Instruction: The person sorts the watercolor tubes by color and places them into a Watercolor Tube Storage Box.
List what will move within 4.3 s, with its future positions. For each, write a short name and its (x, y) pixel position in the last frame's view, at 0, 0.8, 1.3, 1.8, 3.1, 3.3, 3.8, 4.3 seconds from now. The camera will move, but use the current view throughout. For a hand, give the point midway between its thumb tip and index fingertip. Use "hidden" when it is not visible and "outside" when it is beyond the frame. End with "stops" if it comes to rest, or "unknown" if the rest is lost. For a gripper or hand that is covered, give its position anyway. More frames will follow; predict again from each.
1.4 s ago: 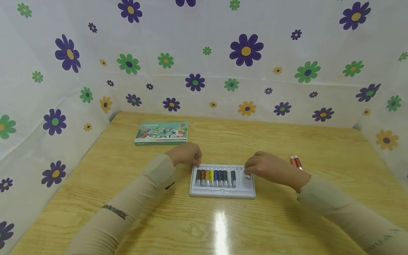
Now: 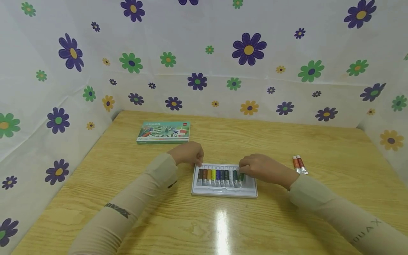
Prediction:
orange paint tube: (296, 164) (296, 164) (296, 164) (296, 164) (294, 167) (291, 166) (273, 166) (246, 175)
right hand: (233, 169) (231, 169) (231, 170) (247, 165) (280, 164) (277, 163) (261, 164) (238, 171)

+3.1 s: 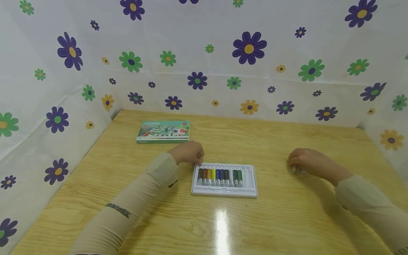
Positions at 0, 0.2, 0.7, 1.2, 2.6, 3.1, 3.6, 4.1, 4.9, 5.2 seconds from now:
orange paint tube: (295, 166) (292, 166) (273, 165) (246, 175) stops
dark red paint tube: (301, 163) (301, 163) (301, 163) (301, 163) (301, 163) (301, 163) (302, 164) (302, 165) (297, 165) (281, 165)
right hand: (280, 163) (278, 163) (261, 163) (238, 171) (236, 171) (237, 169) (272, 160) (289, 161) (283, 163) (270, 162)

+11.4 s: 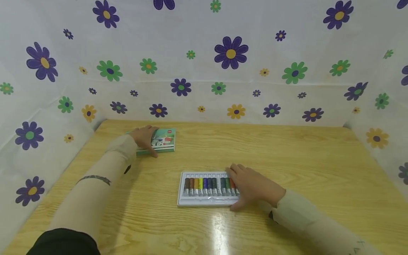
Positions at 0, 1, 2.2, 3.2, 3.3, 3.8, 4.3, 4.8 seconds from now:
green paint tube: (228, 185) (247, 156) (271, 136) stops
orange paint tube: (232, 185) (252, 156) (277, 136) stops
dark red paint tube: (237, 187) (257, 158) (282, 137) stops
white plastic paint tray: (211, 189) (228, 157) (250, 137) (252, 138) stops
green illustrated watercolor box: (150, 140) (155, 142) (169, 137) (172, 140) stops
left hand: (155, 140) (163, 140) (180, 138) (183, 139) stops
right hand: (219, 185) (237, 159) (260, 141) (260, 142) (259, 142) (259, 143) (261, 144) (262, 144)

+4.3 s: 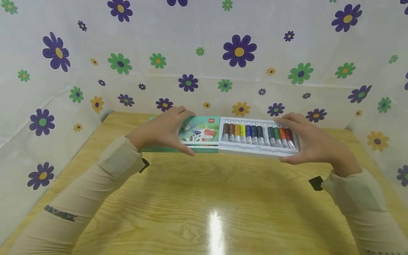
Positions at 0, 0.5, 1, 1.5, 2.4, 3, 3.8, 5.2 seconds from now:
green paint tube: (277, 135) (278, 134) (276, 137) (273, 137) (268, 137) (267, 137) (264, 137) (242, 138)
orange paint tube: (283, 136) (283, 135) (281, 137) (279, 137) (273, 137) (272, 138) (270, 138) (247, 138)
dark red paint tube: (289, 136) (289, 135) (287, 137) (285, 138) (278, 137) (278, 138) (275, 138) (253, 138)
white plastic paint tray: (259, 136) (259, 136) (257, 138) (255, 139) (249, 139) (248, 140) (246, 139) (249, 143)
green illustrated watercolor box: (182, 134) (181, 135) (185, 135) (183, 138) (186, 138) (187, 139) (193, 138) (203, 140)
left hand: (190, 134) (190, 136) (193, 137) (192, 137) (195, 138) (196, 138) (202, 138) (210, 140)
right hand: (266, 140) (267, 140) (266, 142) (262, 142) (258, 141) (257, 142) (254, 141) (247, 141)

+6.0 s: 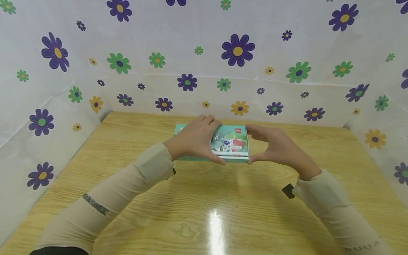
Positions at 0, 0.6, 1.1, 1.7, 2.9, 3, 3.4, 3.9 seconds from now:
green illustrated watercolor box: (211, 142) (218, 148) (224, 150) (216, 149) (142, 133) (141, 135) (141, 140) (141, 140)
left hand: (217, 143) (223, 150) (219, 151) (199, 149) (136, 138) (136, 140) (135, 144) (144, 131)
right hand: (237, 143) (225, 150) (230, 151) (224, 145) (237, 138) stops

